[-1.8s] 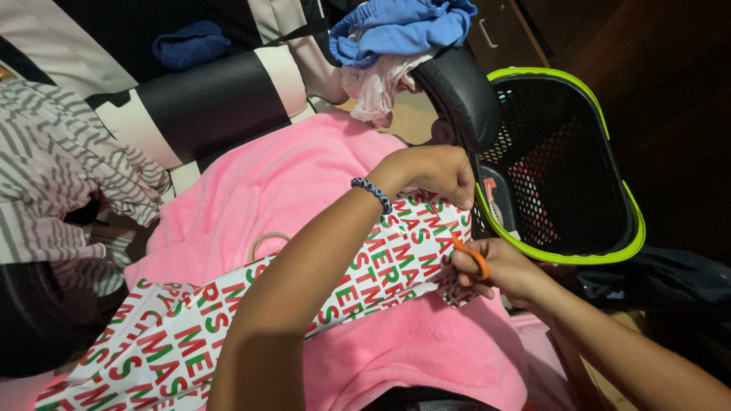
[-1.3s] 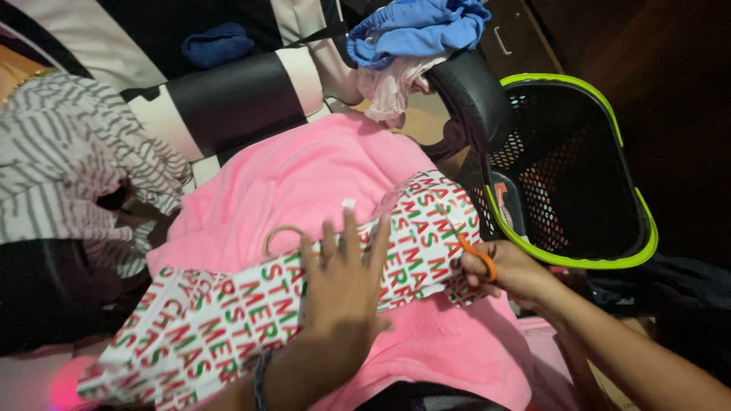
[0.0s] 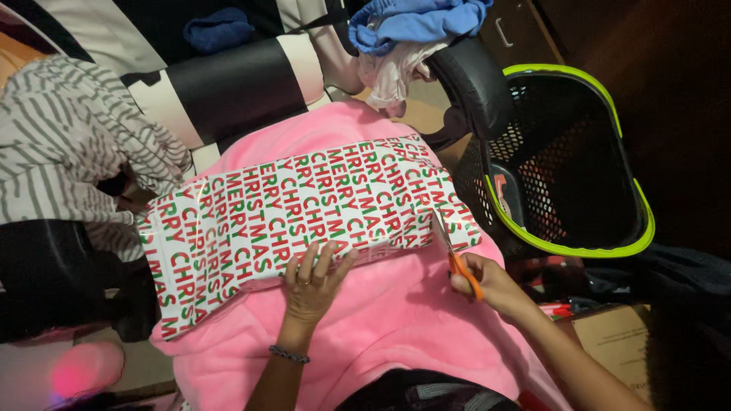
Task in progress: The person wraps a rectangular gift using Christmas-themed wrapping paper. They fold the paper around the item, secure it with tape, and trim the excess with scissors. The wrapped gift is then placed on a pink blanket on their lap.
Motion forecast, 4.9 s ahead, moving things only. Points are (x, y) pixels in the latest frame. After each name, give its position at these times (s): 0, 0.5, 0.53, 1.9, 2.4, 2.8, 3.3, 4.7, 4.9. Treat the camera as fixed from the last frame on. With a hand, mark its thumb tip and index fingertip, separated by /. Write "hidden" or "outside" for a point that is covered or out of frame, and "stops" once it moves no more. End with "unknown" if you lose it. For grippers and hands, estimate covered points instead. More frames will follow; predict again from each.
orange-handled scissors: (453, 256) (448, 254) (447, 253) (440, 235) (437, 225) (436, 228) (439, 230) (450, 221) (442, 216)
left hand: (337, 261)/(353, 249) (419, 241)/(422, 225) (421, 238)/(422, 222) stops
right hand: (449, 282)/(455, 279) (449, 264)/(447, 279) (448, 264)/(447, 279) (438, 249)/(438, 258) (437, 238)/(438, 250) (436, 239)/(432, 250) (447, 235)/(437, 253) (458, 223)/(459, 253) (447, 215)/(449, 243)

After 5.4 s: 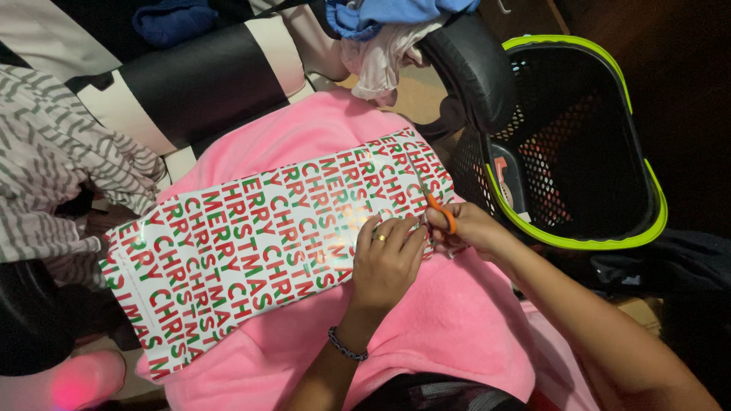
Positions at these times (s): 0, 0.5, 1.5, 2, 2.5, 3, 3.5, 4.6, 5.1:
gift in Christmas wrapping paper: (278, 242) (278, 242) (278, 242) (286, 229) (283, 232) (270, 241) (279, 270) (279, 309) (283, 317)
orange-handled scissors: (431, 199) (431, 194) (424, 180) (431, 182) (434, 179) (458, 191) (456, 218) (485, 263) (487, 263)
left hand: (423, 242)/(422, 226) (422, 242)/(423, 226) (427, 246)/(426, 228) (313, 171)/(299, 162) (303, 190)/(319, 174) (297, 240)/(304, 137) (322, 285)/(320, 204) (329, 329)/(339, 268) (342, 335)/(350, 277)
right hand: (430, 210)/(435, 229) (431, 201)/(436, 225) (424, 186)/(416, 201) (436, 179)/(426, 203) (438, 182)/(440, 215) (462, 213)/(447, 206) (460, 255)/(454, 239) (490, 298)/(495, 296) (495, 293)/(493, 295)

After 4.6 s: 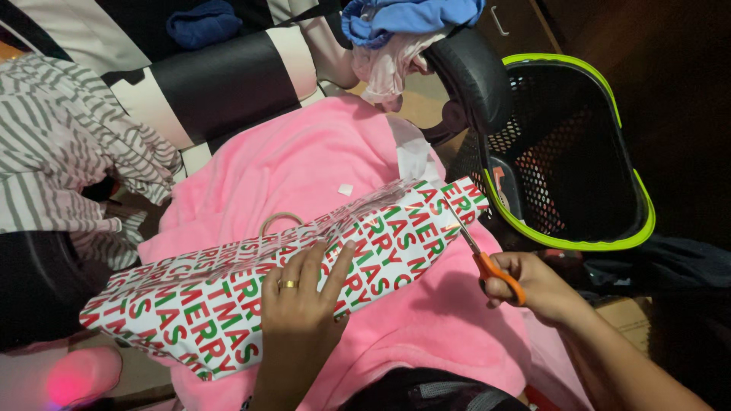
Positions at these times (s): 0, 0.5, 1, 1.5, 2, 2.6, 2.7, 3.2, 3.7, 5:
gift in Christmas wrapping paper: (291, 276) (295, 284) (284, 268) (285, 238) (279, 235) (287, 207) (283, 204) (273, 191) (265, 190) (265, 190)
orange-handled scissors: (480, 255) (481, 254) (503, 246) (468, 212) (471, 246) (476, 253) (539, 236) (661, 218) (635, 222) (335, 235)
offcut strip of wrapping paper: (466, 200) (466, 200) (466, 200) (463, 225) (465, 251) (456, 239) (500, 225) (557, 216) (541, 241) (296, 312)
left hand: (334, 304)/(347, 242) (345, 310)/(356, 252) (330, 296)/(330, 223) (308, 268)/(316, 175) (329, 256)/(330, 173) (307, 201)/(295, 165) (301, 179)/(284, 142) (409, 255)/(404, 181) (489, 262)/(501, 195) (330, 318)/(287, 279)
right hand: (484, 286)/(489, 287) (488, 280)/(487, 284) (507, 273)/(500, 261) (461, 212)/(474, 199) (460, 263)/(478, 229) (479, 241)/(491, 234) (527, 237)/(552, 220) (577, 234)/(635, 211) (538, 237)/(587, 216) (316, 261)/(313, 228)

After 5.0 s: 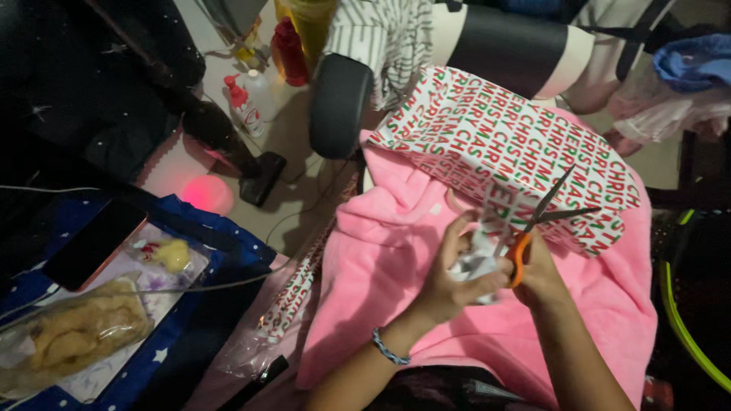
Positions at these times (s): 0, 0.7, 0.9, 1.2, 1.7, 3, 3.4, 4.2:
orange-handled scissors: (531, 226) (433, 210) (463, 236) (491, 234) (692, 317) outside outside (498, 224)
offcut strip of wrapping paper: (482, 253) (390, 249) (394, 257) (456, 258) (520, 247) outside (672, 297) (672, 297)
left hand: (489, 281)/(471, 228) (383, 234)/(388, 234) (394, 230)/(382, 241) (465, 240)/(469, 231) (557, 228)/(560, 229) outside (676, 339)/(679, 341) (463, 249)/(469, 234)
right hand: (503, 233)/(509, 209) (449, 218)/(462, 211) (465, 234)/(475, 231) (468, 248)/(483, 243) (580, 317)/(595, 304) outside (605, 346)/(641, 329) (564, 257)/(571, 241)

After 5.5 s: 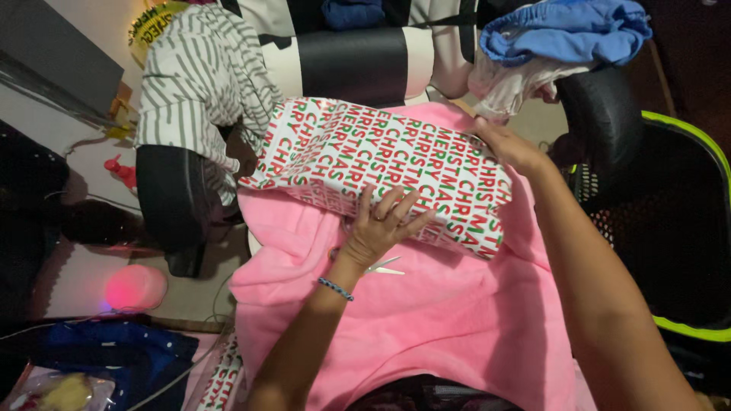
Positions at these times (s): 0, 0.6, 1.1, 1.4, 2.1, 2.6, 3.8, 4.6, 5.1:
gift in Christmas wrapping paper: (383, 171) (451, 164) (419, 230) (423, 223) (431, 198) (426, 195) (421, 193) (428, 194) (430, 193)
roll of clear tape: (352, 226) hidden hidden hidden (345, 202) (337, 170) (305, 147) stops
left hand: (407, 212)/(437, 207) (409, 76)/(374, 12) (371, 174)/(370, 167) (382, 181)/(364, 166) (328, 199)/(327, 189) (350, 193)/(347, 177) (340, 228)/(350, 199) (374, 308)/(373, 268) (394, 304)/(381, 269)
right hand: (479, 121)/(463, 140) (550, 132)/(502, 111) (448, 194)/(452, 167) (460, 181)/(454, 166) (505, 170)/(471, 164) (506, 162)/(477, 147) (534, 214)/(490, 187) (488, 289)/(497, 248) (505, 298)/(514, 271)

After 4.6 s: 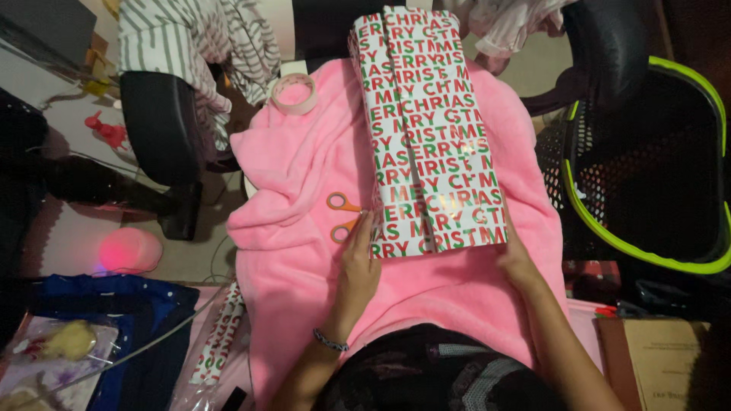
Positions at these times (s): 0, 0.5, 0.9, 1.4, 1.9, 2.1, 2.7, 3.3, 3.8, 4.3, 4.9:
gift in Christmas wrapping paper: (425, 135) (427, 136) (436, 140) (440, 141) (458, 176) (458, 178) (452, 184) (453, 183) (464, 165) (484, 147) (493, 178)
left hand: (370, 252)/(368, 211) (390, 249)/(377, 214) (406, 269)/(407, 232) (397, 205)/(404, 183) (347, 118)/(329, 93) (339, 77)/(336, 65) (339, 78)/(324, 55) (353, 81)/(321, 85) (392, 119)/(376, 103) (422, 158)/(403, 136) (428, 215)/(403, 188)
right hand: (485, 231)/(495, 192) (501, 243)/(511, 216) (452, 275)/(457, 249) (405, 259)/(405, 232) (490, 306)/(481, 276) (496, 275)/(495, 251) (481, 227)/(478, 209) (475, 223)/(472, 205) (496, 195)/(488, 178) (531, 179)/(517, 161) (598, 162)/(582, 149)

